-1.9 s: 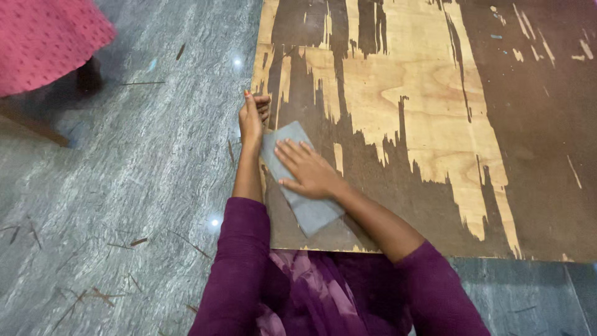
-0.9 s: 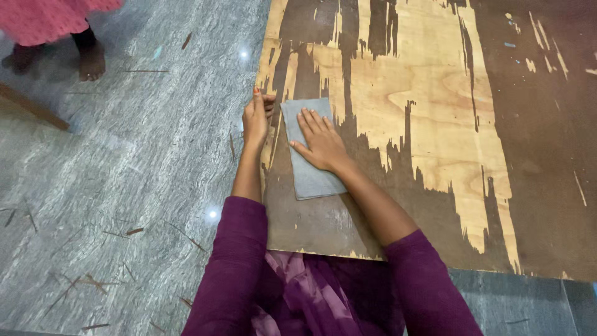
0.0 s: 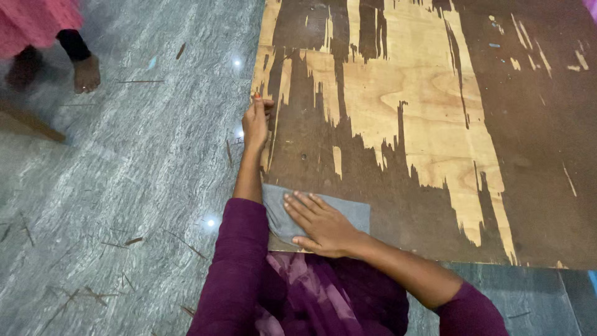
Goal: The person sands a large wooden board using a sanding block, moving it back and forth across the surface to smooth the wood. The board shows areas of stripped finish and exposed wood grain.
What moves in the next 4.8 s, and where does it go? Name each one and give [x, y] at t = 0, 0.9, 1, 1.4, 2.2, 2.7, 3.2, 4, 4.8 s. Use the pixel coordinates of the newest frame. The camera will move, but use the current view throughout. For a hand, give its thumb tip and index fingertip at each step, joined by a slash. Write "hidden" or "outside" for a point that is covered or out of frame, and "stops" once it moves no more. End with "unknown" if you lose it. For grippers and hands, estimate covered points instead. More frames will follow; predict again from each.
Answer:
grey sanding sheet: [315, 220] [309, 178] [312, 197] [322, 188] [332, 208] [343, 163] [334, 146] [319, 179] [321, 158]
left hand: [257, 98]/[271, 103] [257, 99]/[272, 105] [257, 99]/[272, 105] [258, 99]/[273, 105] [269, 103]/[274, 107] [280, 104]/[281, 110] [325, 142]/[318, 120] [317, 185]/[294, 158] [317, 170]/[307, 143]
right hand: [293, 238]/[287, 202] [288, 197]/[280, 166] [292, 215]/[280, 186] [303, 202]/[294, 175] [315, 226]/[305, 195] [324, 175]/[318, 147] [341, 147]/[339, 130] [341, 148]/[335, 143] [385, 117]/[366, 123]

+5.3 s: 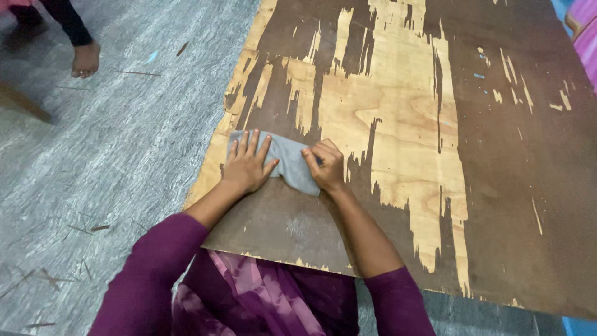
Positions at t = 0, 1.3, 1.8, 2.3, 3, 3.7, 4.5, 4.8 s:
grey sanding sheet: [276, 161] [300, 143] [306, 201] [302, 165] [273, 205] [289, 138] [313, 202] [318, 161]
left hand: [276, 162]/[267, 135] [304, 141]/[294, 117] [306, 212]/[310, 185] [304, 171]/[303, 144] [273, 218]/[272, 187] [291, 143]/[285, 119] [316, 208]/[322, 180] [328, 164]/[326, 140]
right hand: [304, 149]/[307, 153] [367, 127]/[342, 135] [385, 124]/[353, 129] [383, 124]/[353, 129] [384, 124]/[354, 129] [384, 123]/[354, 130] [385, 123]/[356, 127] [386, 120]/[357, 123]

